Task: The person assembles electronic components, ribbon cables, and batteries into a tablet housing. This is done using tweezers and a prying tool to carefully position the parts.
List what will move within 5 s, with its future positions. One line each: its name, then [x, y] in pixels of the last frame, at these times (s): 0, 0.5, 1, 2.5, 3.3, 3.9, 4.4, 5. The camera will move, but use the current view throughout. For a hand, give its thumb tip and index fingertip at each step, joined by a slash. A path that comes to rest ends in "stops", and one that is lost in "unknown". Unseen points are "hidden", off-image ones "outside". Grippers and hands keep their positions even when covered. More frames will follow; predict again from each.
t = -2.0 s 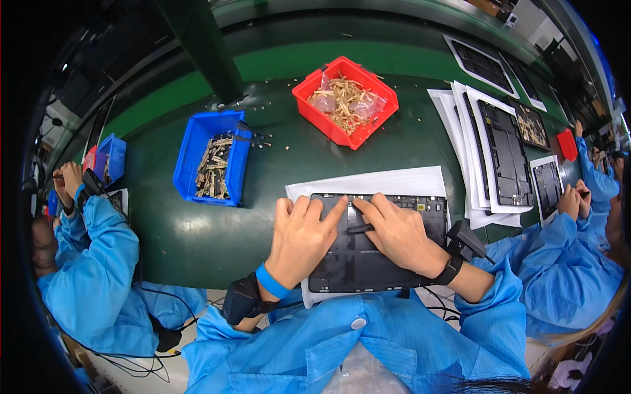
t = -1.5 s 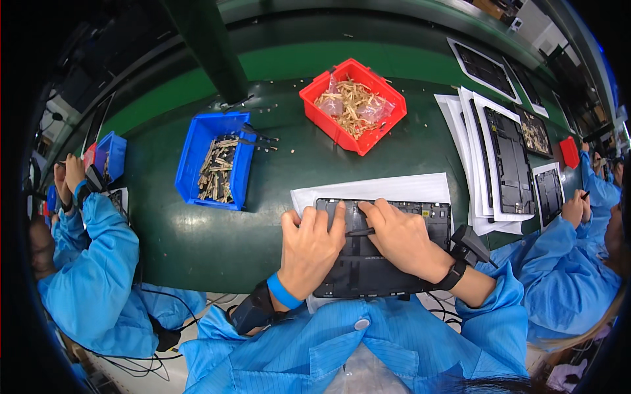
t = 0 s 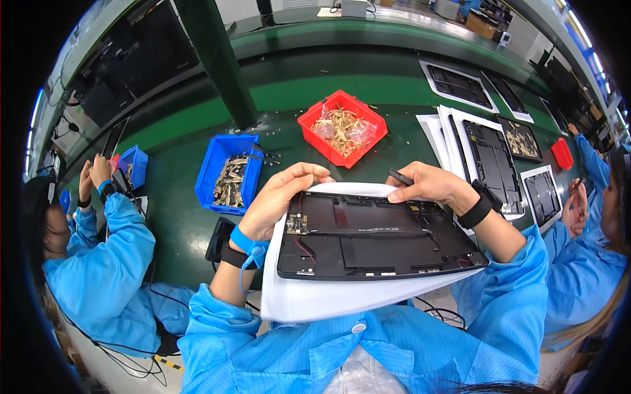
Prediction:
black tablet housing on white sheet: [375, 236] [378, 237] [377, 226] [253, 83] stops
black tablet housing on white sheet: [459, 86] [459, 86] [459, 86] [433, 80] [417, 40] [376, 221] [355, 235] [355, 235]
black tweezers: [400, 178] [402, 180] [397, 176] hidden hidden [359, 244] [324, 111] [303, 125]
left hand: [314, 176]/[327, 172] [314, 181]/[325, 173] [310, 178]/[324, 171] [338, 257]/[349, 234] [239, 186]/[240, 178] [233, 172]/[230, 170] [237, 170]/[235, 167] [258, 183]/[252, 165]
right hand: [387, 203]/[389, 200] [387, 205]/[391, 204] [384, 200]/[385, 201] [430, 90]/[430, 89] [449, 60]/[445, 43] [394, 261]/[379, 246] [312, 107]/[309, 127] [282, 134]/[286, 126]

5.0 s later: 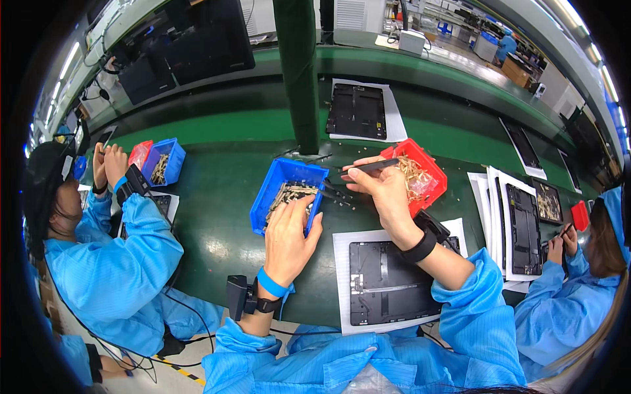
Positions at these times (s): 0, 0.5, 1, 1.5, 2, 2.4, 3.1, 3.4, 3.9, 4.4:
black tweezers: [371, 166] [366, 171] [419, 211] [402, 237] [399, 238] [398, 239] [412, 237] [413, 228] [411, 236] [413, 225]
thin black adhesive strip: [335, 187] [331, 182] [350, 213] [368, 242] [367, 242] [368, 242] [377, 241] stops
left hand: [316, 216]/[313, 197] [315, 215]/[314, 197] [311, 212]/[306, 194] [361, 270]/[365, 252] [360, 270]/[365, 252] [361, 267]/[368, 247] [357, 266]/[372, 248] stops
right hand: [350, 171]/[352, 163] [348, 174]/[348, 167] [392, 213]/[390, 204] [388, 243]/[386, 234] [384, 244]/[384, 234] [385, 243]/[384, 235] [397, 245]/[397, 234] [396, 236]/[396, 231] [396, 241]/[396, 235] [395, 234]/[397, 229]

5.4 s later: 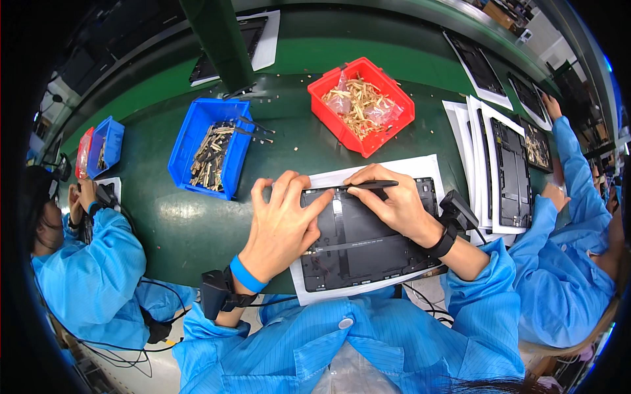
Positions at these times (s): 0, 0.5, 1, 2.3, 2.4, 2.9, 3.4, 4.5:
black tweezers: [371, 185] [370, 188] [393, 182] [380, 193] [381, 193] [381, 193] [380, 191] [383, 234]
thin black adhesive strip: [332, 188] [334, 188] [343, 187] [346, 187] [347, 187] [346, 186] [348, 186] [353, 188]
left hand: [308, 222]/[329, 194] [312, 219]/[333, 193] [311, 219]/[335, 193] [321, 219]/[341, 192] [324, 219]/[343, 192] [338, 218]/[343, 191] [322, 214]/[334, 190] [344, 183]/[351, 177]
right hand: [353, 191]/[354, 182] [353, 195]/[354, 184] [370, 190]/[371, 180] [365, 194]/[367, 185] [365, 195]/[367, 187] [364, 195]/[366, 185] [364, 195]/[367, 184] [368, 216]/[369, 212]

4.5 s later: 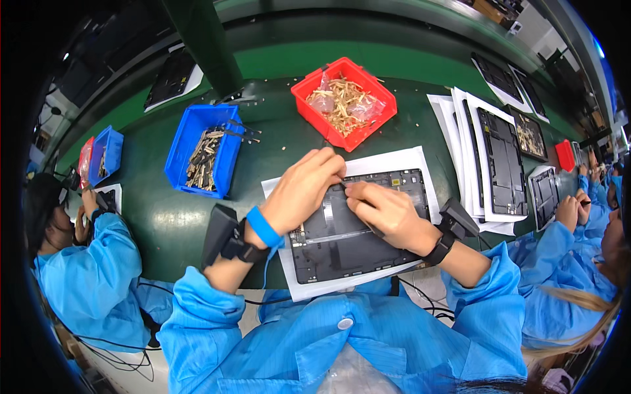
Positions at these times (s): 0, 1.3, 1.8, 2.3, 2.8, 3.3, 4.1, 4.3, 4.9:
black tweezers: [373, 227] [370, 203] [368, 194] [367, 193] [385, 192] [356, 210] [348, 209] [341, 215] [341, 200]
left hand: [331, 179]/[338, 172] [305, 183]/[303, 178] [334, 160]/[335, 153] [330, 177]/[329, 174] [334, 177]/[332, 173] [317, 206]/[326, 187] [307, 209]/[317, 185] [310, 211]/[316, 186] [312, 183]/[309, 178]
right hand: [357, 210]/[357, 205] [355, 200]/[359, 194] [355, 193]/[360, 185] [354, 191]/[359, 184] [366, 189]/[374, 180] [362, 206]/[344, 182] [352, 205]/[336, 183] [349, 204]/[333, 183] [344, 188]/[339, 178]

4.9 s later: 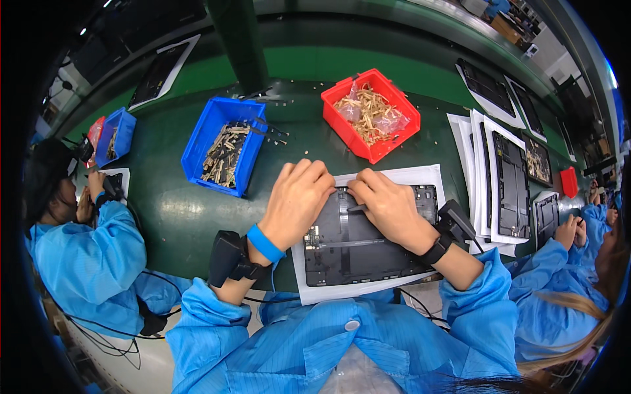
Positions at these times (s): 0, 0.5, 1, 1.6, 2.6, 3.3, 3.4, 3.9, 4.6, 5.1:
black tablet housing on white sheet: [369, 235] [367, 237] [367, 245] [394, 244] [384, 26] outside [532, 36] [387, 300] [375, 260] [367, 269]
black tweezers: [357, 209] [357, 201] [401, 186] [422, 173] [424, 46] [434, 92] [436, 103] [442, 184] [420, 180] [420, 182]
left hand: [331, 190]/[329, 185] [325, 191]/[326, 185] [322, 201]/[319, 194] [310, 173]/[324, 159] [317, 204]/[316, 162] [288, 165]/[312, 152] [251, 140]/[292, 129] [285, 173]/[317, 148] [276, 176]/[303, 159] [280, 185]/[303, 165]
right hand: [360, 198]/[357, 188] [360, 193]/[362, 187] [388, 192]/[384, 172] [403, 196]/[402, 194] [395, 41]/[398, 47] [469, 69]/[463, 67] [468, 94]/[457, 92] [406, 208]/[402, 208] [391, 205]/[387, 207] [391, 208]/[389, 209]

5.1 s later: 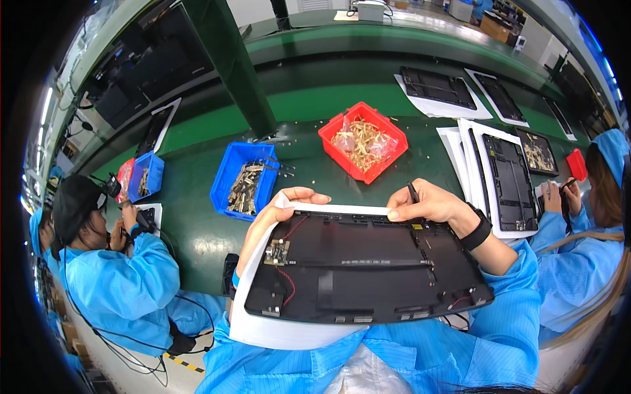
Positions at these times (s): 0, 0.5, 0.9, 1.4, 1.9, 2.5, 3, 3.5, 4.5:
black tablet housing on white sheet: [363, 266] [361, 192] [354, 49] [320, 76] stops
black tablet housing on white sheet: [437, 89] [437, 89] [437, 89] [437, 89] [417, 82] [412, 91] [406, 78] [412, 66] [360, 254]
black tweezers: [413, 193] [437, 129] [399, 63] [416, 86] [417, 104] hidden hidden hidden [319, 108]
left hand: [291, 206]/[310, 191] [208, 187]/[257, 159] [265, 218]/[312, 193] [338, 260]/[349, 227] [353, 261]/[362, 231] [345, 264]/[353, 236] [381, 238]/[390, 208] [347, 88]/[383, 96] [283, 233]/[271, 215]
right hand: [389, 219]/[389, 221] [405, 146]/[402, 149] [379, 65]/[384, 71] [426, 91]/[426, 88] [424, 100]/[421, 94] [430, 113]/[428, 110] [426, 99]/[425, 86] [448, 101]/[441, 80] [301, 109]/[301, 117]

